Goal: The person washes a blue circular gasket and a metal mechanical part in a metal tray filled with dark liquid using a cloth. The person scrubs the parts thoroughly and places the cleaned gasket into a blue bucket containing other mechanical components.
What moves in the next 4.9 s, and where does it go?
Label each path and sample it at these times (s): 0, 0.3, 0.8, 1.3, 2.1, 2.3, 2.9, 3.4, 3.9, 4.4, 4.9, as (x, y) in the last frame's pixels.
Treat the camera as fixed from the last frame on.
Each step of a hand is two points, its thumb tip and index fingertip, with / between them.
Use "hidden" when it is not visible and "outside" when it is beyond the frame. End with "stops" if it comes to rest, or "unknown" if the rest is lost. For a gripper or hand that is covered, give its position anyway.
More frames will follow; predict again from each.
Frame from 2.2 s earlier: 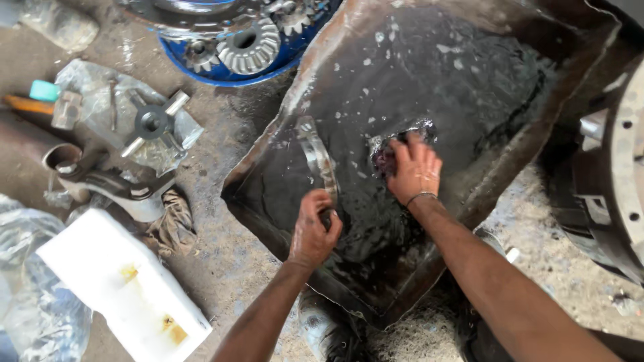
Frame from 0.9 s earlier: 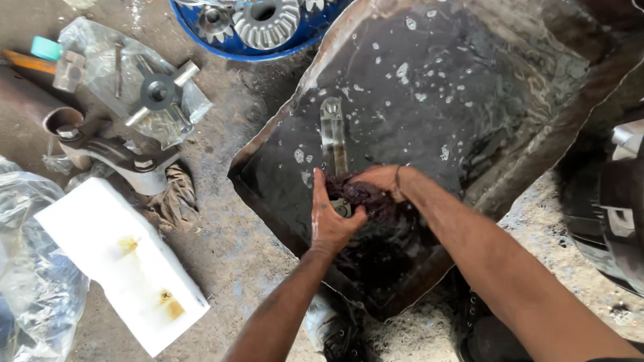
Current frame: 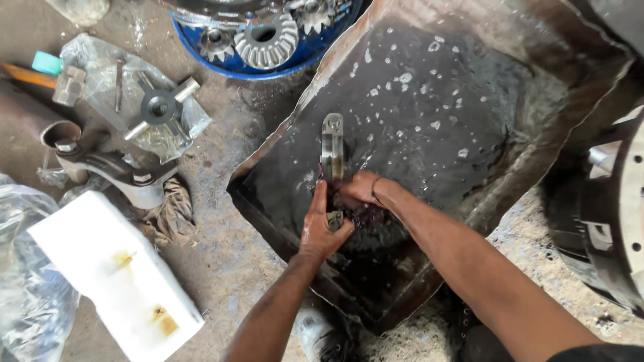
purple cloth rag: (357, 206) (365, 162) (387, 146) (366, 179) (381, 170) (400, 167) (400, 158) (364, 147) (317, 124) (389, 149) (340, 111)
left hand: (350, 221)/(319, 179) (353, 230)/(320, 178) (336, 238)/(334, 194) (339, 238)/(338, 197) (357, 239)/(349, 195) (361, 218)/(347, 210) (369, 199)/(347, 187) (339, 222)/(329, 203) (333, 214)/(310, 197) (338, 210)/(314, 195) (333, 206)/(333, 207)
right hand: (346, 196)/(344, 195) (369, 172)/(383, 139) (382, 171)/(389, 154) (364, 187)/(371, 179) (398, 155)/(392, 165) (427, 141)/(415, 145) (411, 141)/(421, 140) (359, 152)/(358, 137) (319, 149)/(318, 130) (381, 168)/(378, 150) (345, 100)/(347, 105)

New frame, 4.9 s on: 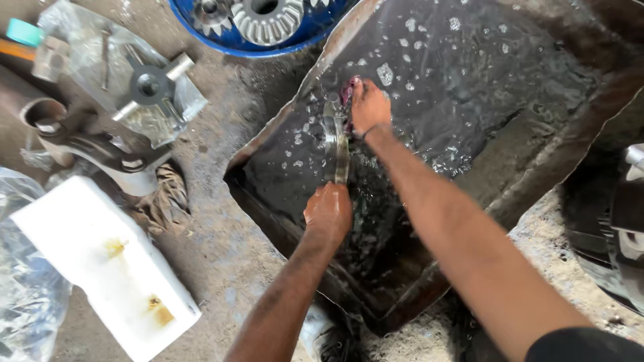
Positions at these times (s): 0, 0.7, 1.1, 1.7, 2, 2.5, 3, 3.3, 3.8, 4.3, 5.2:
curved metal bearing cap with bolts: (339, 156) (341, 157) (338, 159) (338, 154) (334, 156) (348, 162) (343, 168) (344, 174) (338, 165) (308, 141) (332, 168)
purple cloth rag: (349, 97) (346, 194) (350, 185) (428, 156) (428, 156) (428, 156) (428, 156) (428, 156) (403, 123) (306, 170) (370, 150)
left hand: (337, 201)/(337, 200) (337, 172)/(340, 187) (340, 161)/(338, 183) (339, 217)/(322, 213) (328, 219)/(313, 185) (348, 227)/(350, 206) (343, 242)/(329, 222) (355, 239)/(339, 204) (348, 184)/(339, 188) (347, 193)/(332, 180) (354, 188)/(328, 172)
right hand: (355, 85)/(357, 90) (355, 188)/(345, 182) (345, 177)/(351, 168) (358, 175)/(364, 168) (333, 177)/(341, 196) (350, 178)/(364, 191) (341, 186)/(360, 193) (372, 158)/(386, 160) (389, 168)/(387, 135) (323, 185)/(311, 165) (371, 156)/(380, 139)

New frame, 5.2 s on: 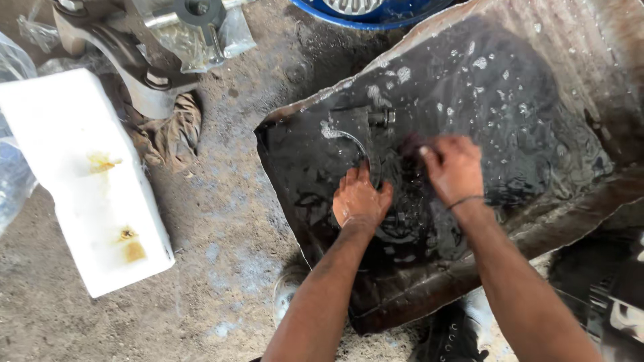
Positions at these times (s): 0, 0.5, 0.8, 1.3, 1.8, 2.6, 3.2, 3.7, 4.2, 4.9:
curved metal bearing cap with bolts: (370, 156) (375, 155) (376, 152) (377, 152) (385, 153) (386, 153) (376, 150) (380, 156) (393, 154) (387, 154)
purple cloth rag: (417, 151) (424, 156) (367, 104) (382, 100) (466, 122) (441, 152) (371, 159) (393, 141) (454, 158) (481, 152)
left hand: (387, 183)/(363, 159) (385, 166)/(365, 157) (392, 177)/(367, 160) (390, 179)/(368, 159) (395, 172)/(374, 166) (384, 161)/(380, 164) (314, 132)/(351, 139) (332, 135)/(363, 147) (401, 176)/(378, 173) (406, 159)/(373, 162)
right hand: (415, 157)/(428, 143) (420, 162)/(418, 134) (370, 121)/(375, 90) (396, 76)/(393, 97) (474, 105)/(481, 109) (431, 174)/(435, 143) (350, 198)/(365, 170) (385, 159)/(397, 148) (428, 174)/(444, 147) (449, 160)/(465, 139)

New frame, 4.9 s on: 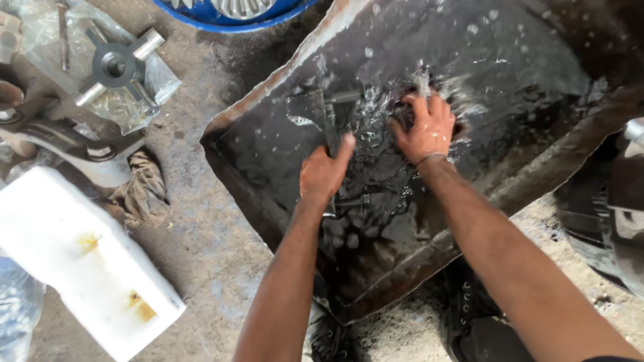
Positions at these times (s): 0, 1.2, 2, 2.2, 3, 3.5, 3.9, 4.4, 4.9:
curved metal bearing cap with bolts: (333, 141) (328, 144) (312, 145) (324, 151) (324, 151) (325, 141) (328, 141) (329, 136) (331, 135)
purple cloth rag: (418, 109) (383, 146) (279, 105) (280, 100) (288, 109) (352, 131) (385, 113) (378, 121) (364, 66)
left hand: (349, 140)/(326, 153) (327, 150)/(318, 141) (335, 154)/(319, 150) (334, 151)/(318, 148) (341, 154)/(324, 148) (339, 159)/(322, 148) (343, 153)/(320, 146) (345, 153)/(325, 152) (345, 152)/(325, 149)
right hand: (394, 126)/(400, 101) (370, 162)/(367, 129) (286, 113)/(276, 94) (281, 104)/(276, 90) (292, 112)/(283, 100) (353, 138)/(352, 126) (379, 134)/(376, 96) (375, 139)/(367, 115) (372, 12)/(366, 22)

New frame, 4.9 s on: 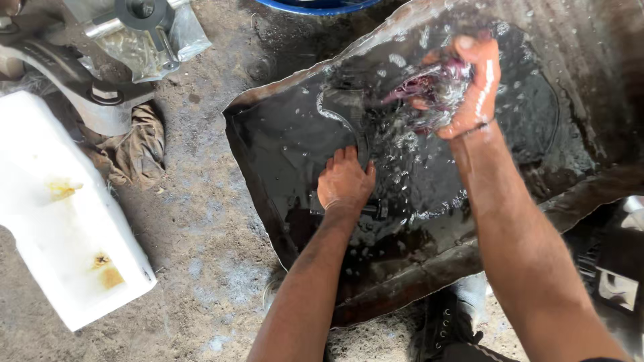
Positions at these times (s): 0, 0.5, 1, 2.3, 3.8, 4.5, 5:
curved metal bearing cap with bolts: (362, 143) (362, 145) (360, 144) (356, 136) (367, 138) (380, 141) (406, 156)
purple cloth rag: (438, 88) (379, 106) (430, 96) (413, 168) (411, 107) (407, 136) (442, 94)
left hand: (373, 163)/(351, 155) (374, 161)/(356, 154) (374, 155)/(355, 158) (362, 144)/(351, 155) (371, 165)/(352, 136) (382, 177)/(371, 144) (401, 197)/(398, 163)
right hand: (470, 41)/(453, 48) (374, 117)/(373, 92) (431, 97)/(450, 89) (420, 159)/(423, 156) (410, 118)/(411, 99) (407, 149)/(403, 123) (455, 109)/(445, 81)

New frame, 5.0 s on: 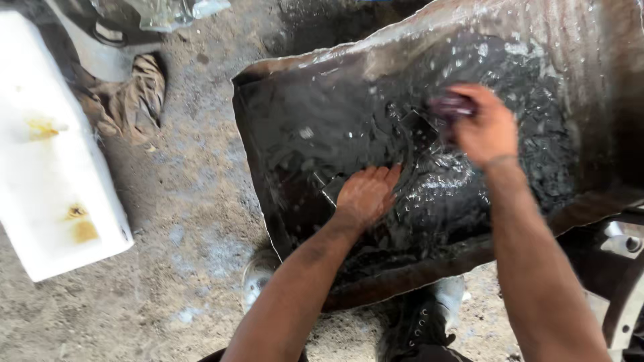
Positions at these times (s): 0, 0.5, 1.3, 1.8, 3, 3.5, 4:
curved metal bearing cap with bolts: (406, 161) (403, 157) (400, 161) (407, 160) (412, 172) (416, 174) (408, 183)
purple cloth rag: (451, 107) (396, 99) (396, 101) (459, 77) (422, 104) (468, 152) (427, 132)
left hand: (394, 200)/(396, 166) (393, 197)/(395, 166) (394, 199)/(395, 170) (388, 191)/(396, 166) (411, 204)/(395, 188) (419, 198)/(395, 182) (407, 205)/(401, 175)
right hand: (459, 123)/(455, 95) (407, 96)/(410, 80) (393, 118)/(408, 91) (444, 91)/(467, 80) (416, 118)/(438, 110) (450, 178)/(462, 155) (424, 134)/(439, 117)

